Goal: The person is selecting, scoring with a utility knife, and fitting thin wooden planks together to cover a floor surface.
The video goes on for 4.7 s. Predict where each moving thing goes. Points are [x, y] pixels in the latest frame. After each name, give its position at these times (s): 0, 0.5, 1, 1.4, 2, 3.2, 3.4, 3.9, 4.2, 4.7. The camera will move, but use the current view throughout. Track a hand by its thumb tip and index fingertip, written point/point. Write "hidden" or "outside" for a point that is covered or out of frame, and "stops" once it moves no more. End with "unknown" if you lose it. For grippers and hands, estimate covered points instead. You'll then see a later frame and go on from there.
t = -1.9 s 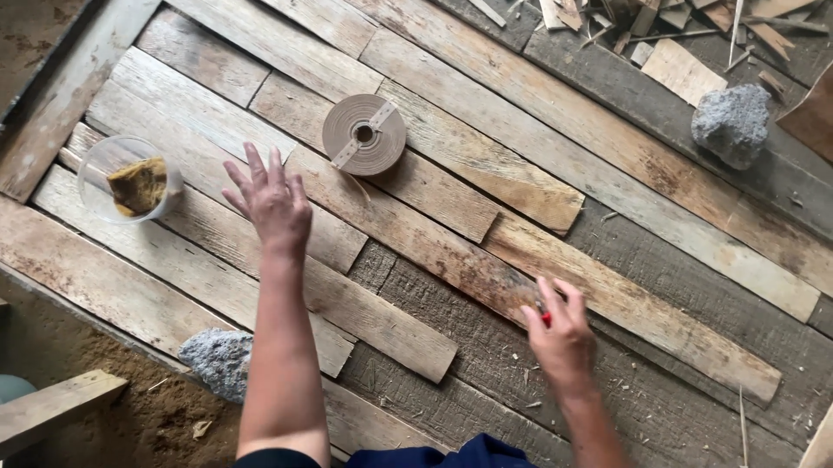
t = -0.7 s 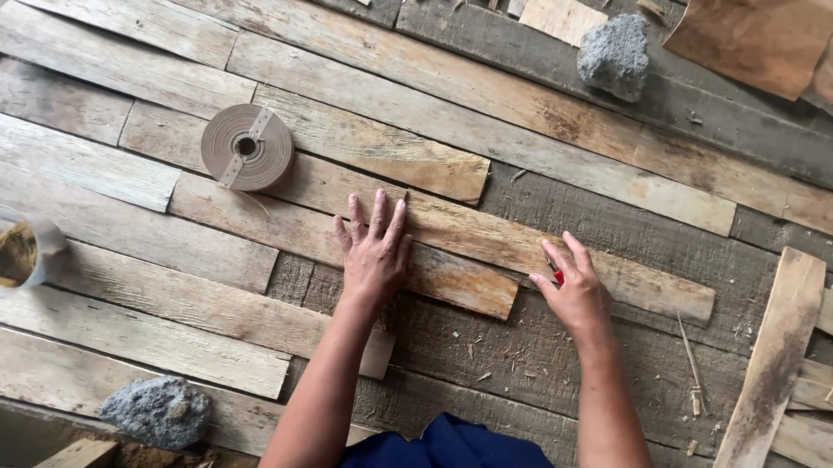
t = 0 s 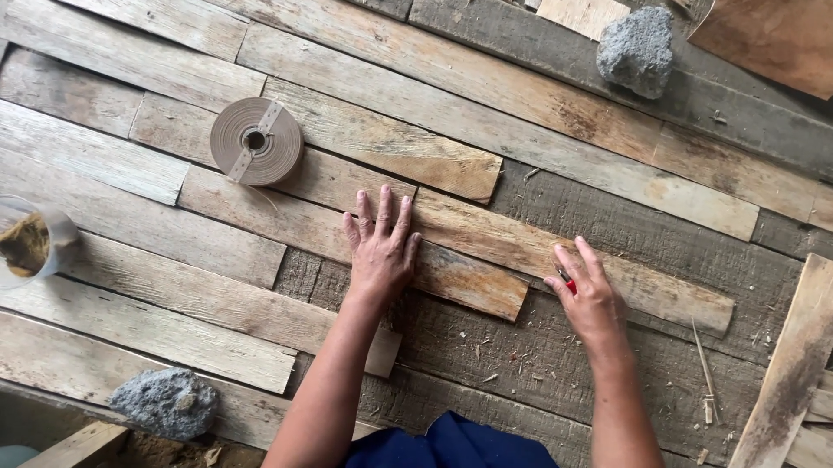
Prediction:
red utility knife: [570, 285] [556, 305] [532, 320] [532, 323] [473, 360] [787, 464] outside [753, 426] [736, 409] outside
short tan plank with dark speckled stain: [790, 365] [790, 365] [790, 365] [790, 365] hidden [831, 418] outside [680, 429] [703, 434] [743, 414]
thin pointed wood splinter: [704, 371] [704, 371] [704, 371] [704, 371] [704, 371] [704, 371] [704, 371] [704, 371] [718, 365] [765, 440]
left hand: [419, 237]/[409, 200] [419, 236]/[410, 197] [418, 272]/[403, 235] [421, 276]/[406, 238] [400, 353]/[364, 322] outside outside [677, 456]/[674, 447] [682, 453]/[681, 443] [728, 440]/[724, 421]
right hand: [549, 278]/[556, 248] [524, 296]/[540, 263] [505, 316]/[526, 279] [506, 319]/[527, 281] [457, 350]/[458, 322] [752, 455]/[806, 456] outside [733, 410]/[752, 391] [725, 394]/[738, 392] outside

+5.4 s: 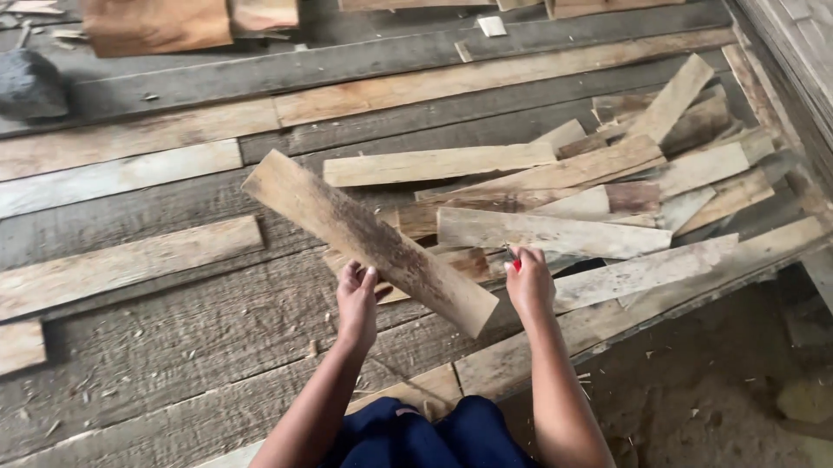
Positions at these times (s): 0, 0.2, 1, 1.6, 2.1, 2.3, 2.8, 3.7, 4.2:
red utility knife: [517, 264] [522, 235] [447, 256] [472, 309] [437, 313] [436, 309] [438, 294] [457, 268] [486, 292]
short tan plank with dark speckled stain: [371, 243] [395, 233] [391, 228] [391, 228] [391, 228] [391, 228] [391, 228] [386, 224] [438, 208]
pale whitish plank: [553, 234] [565, 231] [444, 252] [260, 351] [247, 355] [226, 370] [209, 371] [204, 373] [220, 359]
left hand: [373, 270]/[365, 257] [402, 263]/[384, 244] [345, 273]/[343, 259] [154, 389]/[122, 419] [376, 330]/[369, 292] [356, 338]/[350, 297] [348, 342]/[339, 307] [362, 315]/[342, 278] [371, 271]/[366, 235]
right hand: [507, 266]/[510, 250] [521, 242]/[518, 209] [432, 249]/[407, 223] [455, 285]/[456, 283] [423, 311]/[425, 297] [419, 304]/[422, 292] [417, 292]/[432, 277] [446, 290]/[457, 249] [456, 308]/[483, 268]

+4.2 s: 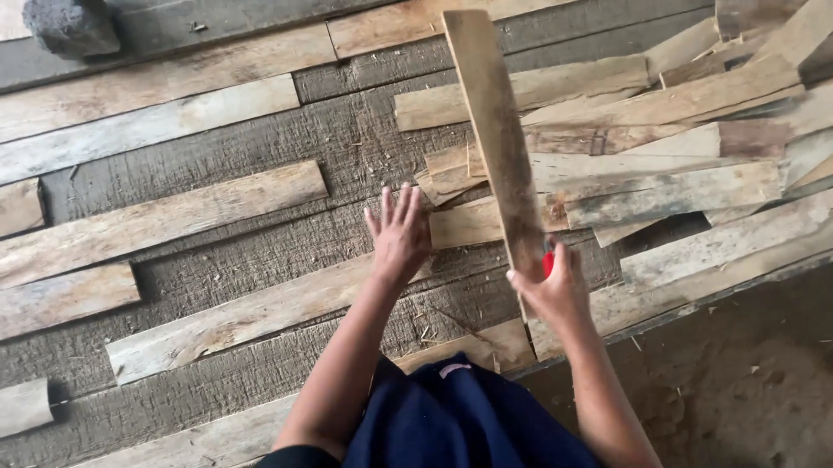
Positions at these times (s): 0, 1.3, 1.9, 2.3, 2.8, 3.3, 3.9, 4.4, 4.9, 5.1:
red utility knife: [548, 263] [422, 308] [420, 307] [422, 309] [425, 308] [449, 297] [424, 271] [436, 302] [446, 316] [450, 321]
short tan plank with dark speckled stain: [502, 162] [370, 209] [370, 201] [369, 205] stops
pale whitish plank: [269, 309] [260, 318] [257, 318] stops
left hand: [421, 227]/[417, 187] [374, 260]/[374, 229] [403, 282]/[382, 240] [401, 284]/[376, 240] [401, 284]/[377, 241] [402, 289]/[397, 251] [410, 303]/[399, 256] stops
right hand: [512, 277]/[547, 235] [401, 326]/[433, 280] [401, 328]/[432, 282] [401, 328]/[430, 284] [401, 329]/[426, 287] [431, 308]/[445, 285] [422, 269]/[427, 263] [418, 279]/[427, 264] [437, 316]/[442, 298] [431, 289]/[442, 286]

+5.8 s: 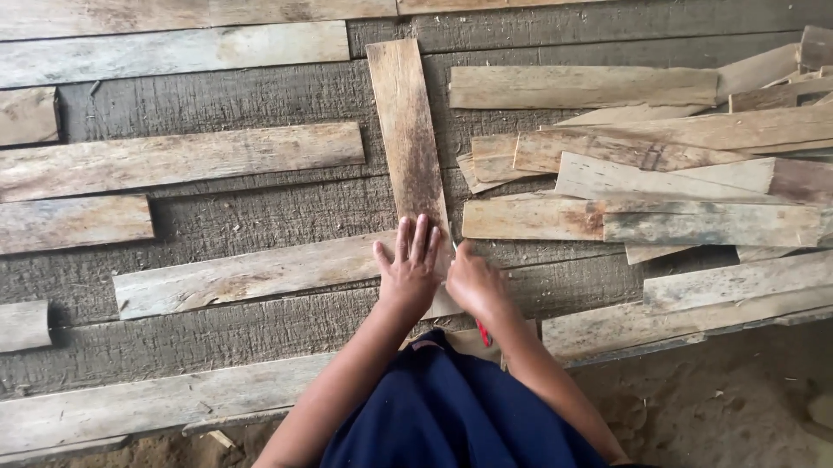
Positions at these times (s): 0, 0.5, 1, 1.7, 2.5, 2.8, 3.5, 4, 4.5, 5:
red utility knife: [470, 292] [466, 268] [472, 295] [463, 291] [474, 276] [481, 276] [577, 260] [511, 279] [433, 278] [347, 262]
short tan plank with dark speckled stain: [415, 175] [415, 177] [418, 183] [425, 178] [429, 180] [429, 182] [487, 167] [493, 162] stops
pale whitish plank: [273, 270] [273, 270] [273, 270] [272, 274] [227, 283] [224, 288] [248, 302] [281, 297] [142, 351] [42, 312]
left hand: [437, 277]/[435, 231] [440, 278]/[434, 231] [439, 282]/[434, 234] [361, 281]/[358, 232] [351, 287]/[356, 239] [349, 294]/[355, 242] [340, 313]/[338, 251] [360, 305]/[349, 257] [148, 327]/[170, 332] [51, 299]/[76, 302]
right hand: [454, 263]/[465, 251] [453, 244]/[464, 235] [466, 296]/[474, 289] [426, 283]/[466, 259] [447, 264]/[465, 249] [452, 266]/[462, 250] [557, 245]/[572, 234] [484, 268]/[495, 249] [422, 275]/[418, 274] [320, 254]/[334, 225]

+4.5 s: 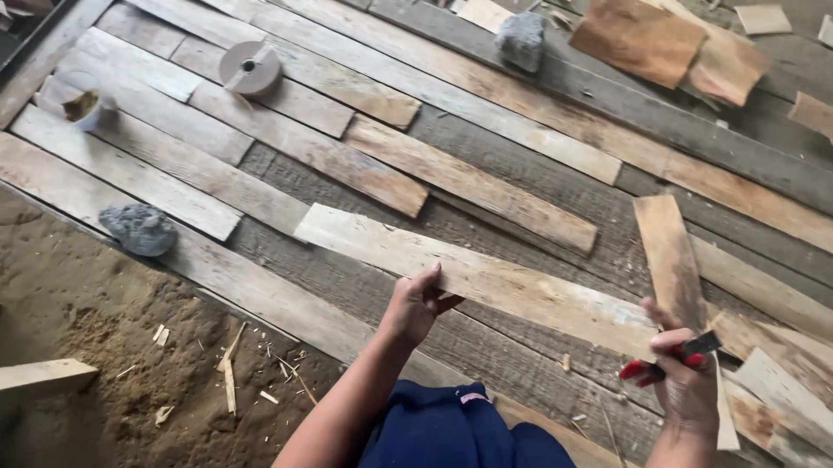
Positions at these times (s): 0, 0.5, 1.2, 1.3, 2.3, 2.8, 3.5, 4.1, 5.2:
red utility knife: [669, 360] [547, 309] [505, 287] [500, 286] [480, 273] [475, 268] [475, 268] [651, 333] [763, 390]
short tan plank with dark speckled stain: [682, 312] [682, 312] [682, 312] [682, 312] [682, 312] [682, 312] [682, 312] [677, 273] outside
pale whitish plank: [482, 279] [397, 228] [374, 206] [372, 204] [363, 201] [361, 202] [353, 199] [343, 184] [343, 184]
left hand: [434, 266]/[441, 279] [366, 210]/[374, 221] [227, 151]/[236, 133] [237, 146]/[243, 135] [251, 143]/[250, 133] [251, 143]/[251, 132] [249, 146]/[250, 130] [419, 233]/[433, 218] [651, 357]/[663, 351]
right hand: [653, 353]/[658, 350] [530, 291]/[545, 277] [490, 267]/[508, 256] [485, 266]/[501, 254] [463, 255]/[481, 247] [456, 255]/[476, 247] [459, 259]/[478, 250] [627, 330]/[666, 319] [753, 395]/[766, 345]

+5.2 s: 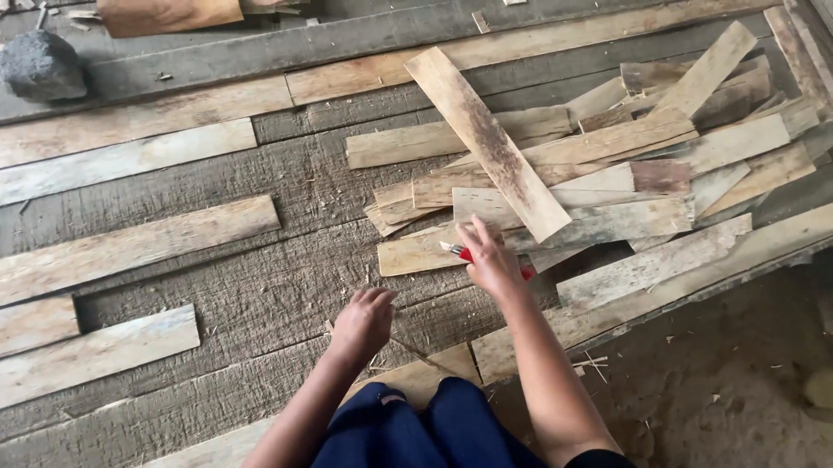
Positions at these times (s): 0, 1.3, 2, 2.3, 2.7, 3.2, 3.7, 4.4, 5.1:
red utility knife: [479, 259] [541, 267] [473, 300] [457, 314] [451, 307] [503, 239] [506, 238] [376, 359] [368, 367]
short tan plank with dark speckled stain: [488, 144] [488, 144] [488, 144] [488, 144] [488, 144] [465, 158] [458, 170] [305, 263] [304, 262]
long plank with rust-brown patch: [518, 242] [357, 288] [238, 378] [213, 389] [215, 367] [234, 360] [226, 359] [220, 349] [218, 348]
left hand: [392, 308]/[398, 295] [212, 327]/[234, 313] [44, 467]/[56, 431] [62, 454]/[66, 458] [108, 421]/[100, 424] [127, 424]/[116, 429] [110, 431]/[110, 436] [293, 326]/[292, 298] [327, 317]/[314, 293]
right hand: [478, 266]/[458, 226] [544, 259]/[531, 255] [459, 300]/[458, 289] [435, 307]/[435, 301] [426, 299]/[430, 285] [484, 248]/[502, 218] [479, 260]/[500, 218] [345, 371]/[361, 321] [332, 369]/[353, 327]

